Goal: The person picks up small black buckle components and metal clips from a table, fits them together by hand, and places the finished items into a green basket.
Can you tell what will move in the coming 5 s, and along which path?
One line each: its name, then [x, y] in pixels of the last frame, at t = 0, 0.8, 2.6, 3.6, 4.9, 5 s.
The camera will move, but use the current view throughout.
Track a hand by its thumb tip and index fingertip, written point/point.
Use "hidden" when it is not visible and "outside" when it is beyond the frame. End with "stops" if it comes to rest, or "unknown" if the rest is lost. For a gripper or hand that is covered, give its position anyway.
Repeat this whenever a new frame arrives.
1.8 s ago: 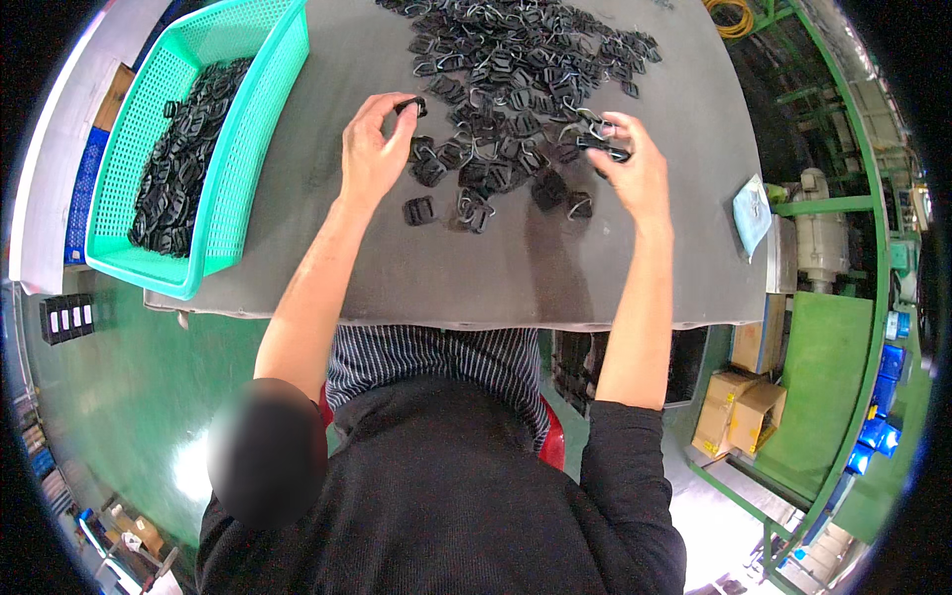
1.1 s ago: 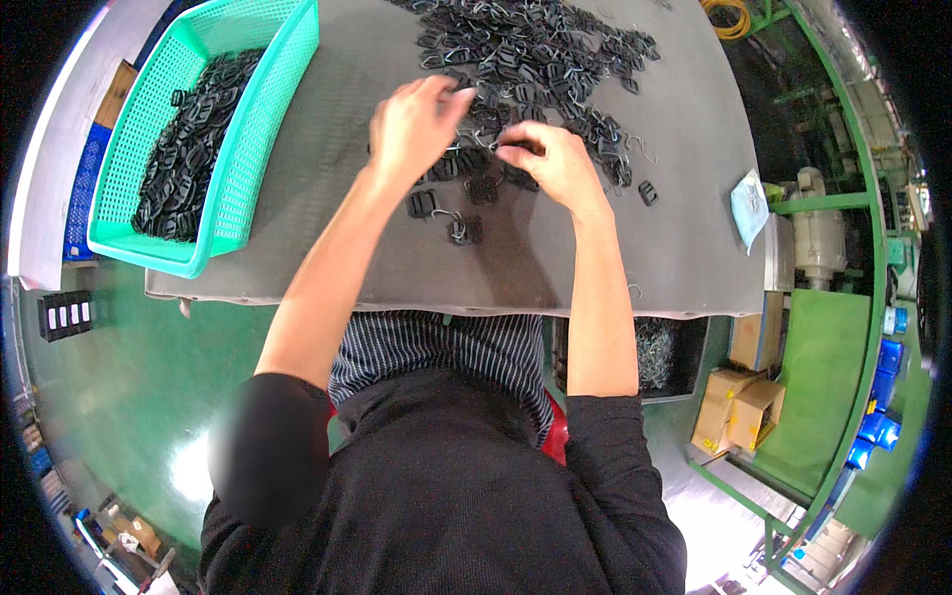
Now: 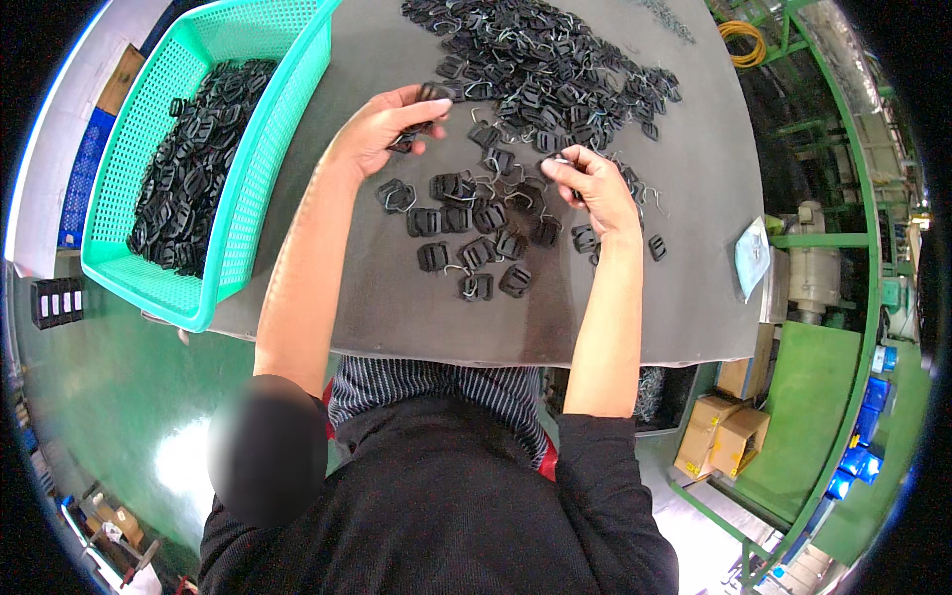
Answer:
left hand: [446, 104]/[447, 110] [437, 82]/[484, 97] [463, 123]/[457, 126] [521, 117]/[516, 125] [343, 196]/[334, 188] [378, 195]/[359, 182]
right hand: [537, 172]/[547, 169] [501, 164]/[501, 154] [575, 158]/[581, 163] [615, 169]/[600, 172] [226, 54]/[260, 18] [300, 77]/[318, 24]

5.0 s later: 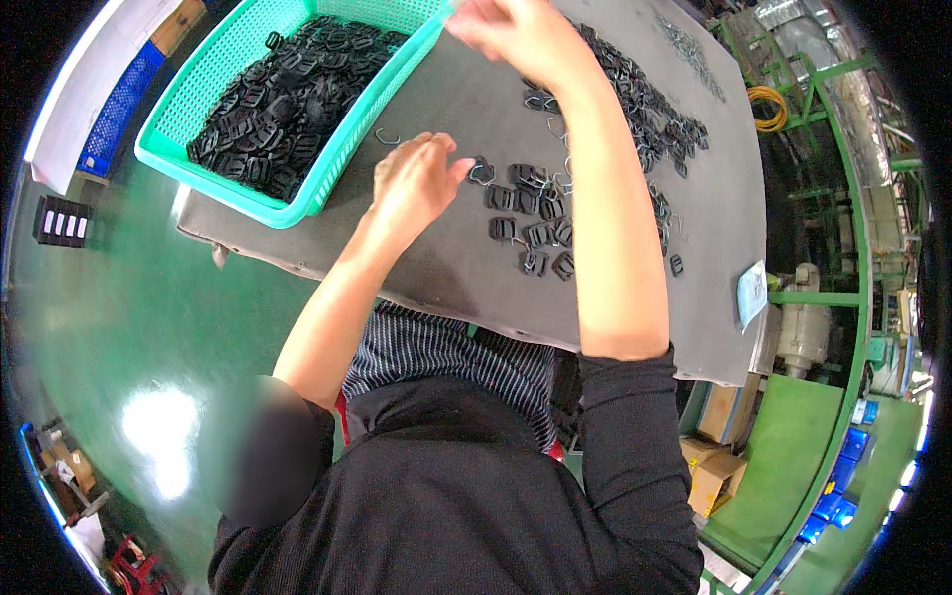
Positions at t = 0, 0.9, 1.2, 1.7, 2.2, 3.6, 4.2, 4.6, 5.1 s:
black plastic buckle: [482, 171] [468, 144] [460, 144] hidden hidden hidden hidden hidden hidden
black plastic buckle: [503, 228] [503, 228] [503, 228] [503, 228] [503, 228] [498, 208] [478, 192] hidden hidden
black plastic buckle: hidden hidden hidden hidden hidden hidden hidden [537, 237] [547, 201]
left hand: [470, 165]/[454, 151] [478, 133]/[471, 131] [466, 127]/[458, 125] [493, 188]/[477, 171] [491, 209]/[484, 184] [493, 220]/[490, 201] [483, 210]/[489, 195] [491, 208]/[483, 210] [531, 192]/[526, 199]
right hand: [456, 41]/[469, 8] [595, 141]/[592, 137] [508, 152]/[529, 140] [520, 197]/[539, 183] [557, 214]/[568, 199] [530, 120]/[532, 93] [367, 52]/[342, 50] [580, 208]/[584, 186] [621, 228]/[623, 222]

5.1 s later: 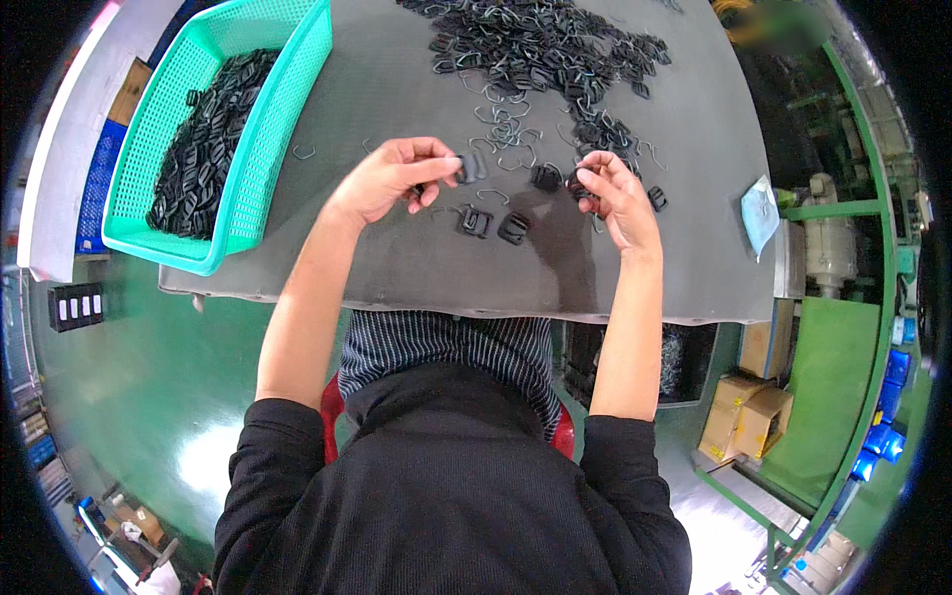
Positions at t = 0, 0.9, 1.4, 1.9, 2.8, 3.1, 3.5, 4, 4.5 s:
black plastic buckle: [474, 222] [469, 191] [442, 159] [431, 138] hidden hidden hidden hidden hidden
black plastic buckle: [513, 228] [513, 228] [513, 228] [513, 228] [513, 228] [513, 228] [513, 228] [508, 201] hidden
black plastic buckle: [470, 164] [483, 169] [483, 169] [483, 169] [489, 164] [499, 173] [479, 189] hidden hidden
black plastic buckle: hidden hidden [601, 209] [619, 176] [590, 170] [588, 172] hidden hidden hidden
left hand: [451, 159]/[451, 168] [469, 201]/[462, 184] [439, 151]/[433, 153] [422, 139]/[419, 138] [492, 177]/[476, 155] [494, 165]/[493, 166] [481, 131]/[513, 147] [265, 98]/[296, 107] [326, 142]/[318, 112]
right hand: [572, 170]/[576, 163] [557, 187]/[581, 186] [614, 202]/[623, 210] [636, 171]/[636, 173] [603, 167]/[603, 170] [605, 173]/[603, 176] [539, 158]/[544, 154] [471, 215]/[500, 203] [384, 87]/[443, 27]

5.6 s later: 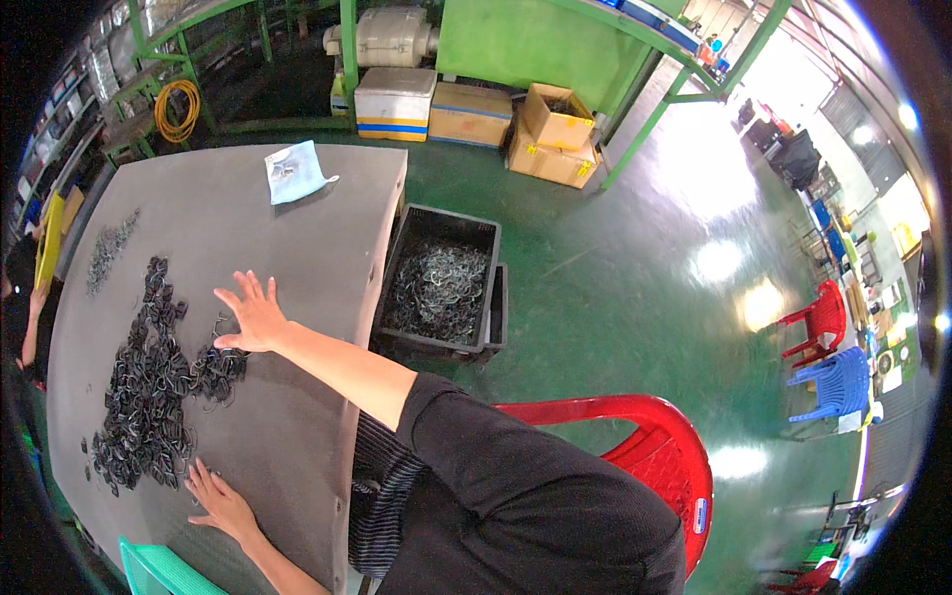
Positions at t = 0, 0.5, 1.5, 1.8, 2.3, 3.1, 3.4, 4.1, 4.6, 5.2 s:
black plastic buckle: hidden hidden [215, 450] [255, 504] [255, 504] [255, 504] [255, 504] [255, 504] hidden hidden
black plastic buckle: hidden hidden [231, 392] [231, 347] hidden hidden hidden hidden hidden hidden
black plastic buckle: hidden hidden hidden hidden [216, 423] [201, 433] [196, 435] [182, 442] hidden hidden
left hand: [213, 475]/[197, 461] [210, 484]/[194, 472] [210, 434]/[210, 428] [204, 434]/[202, 433] [198, 407]/[198, 407] [187, 429]/[193, 423] [201, 409]/[209, 416] [165, 440]/[178, 436] [258, 452]/[249, 458] [264, 411]/[245, 405]
right hand: [221, 354]/[219, 295] [214, 421]/[204, 416] [233, 382]/[228, 376] [232, 340]/[233, 334] [239, 359]/[237, 346] [228, 362]/[237, 353] [223, 372]/[230, 359] [229, 395]/[231, 377] [217, 328]/[221, 330] [238, 374]/[249, 358]

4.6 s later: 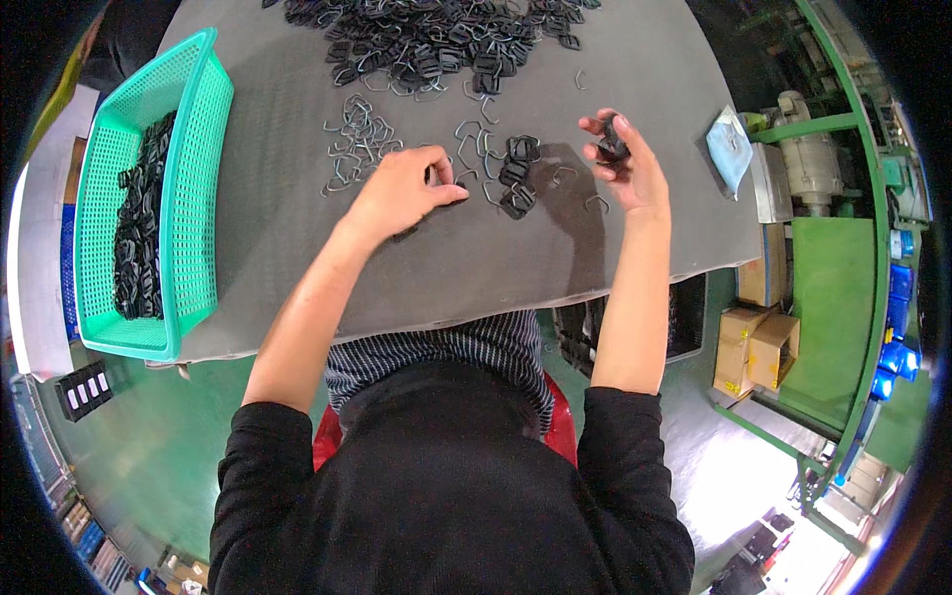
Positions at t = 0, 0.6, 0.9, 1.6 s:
left hand: [462, 195]/[443, 179] [507, 183]/[502, 154] [499, 187]/[487, 157] [364, 203]/[359, 202]
right hand: [606, 116]/[596, 115] [542, 140]/[556, 146] [507, 147]/[529, 145] [557, 164]/[555, 160]

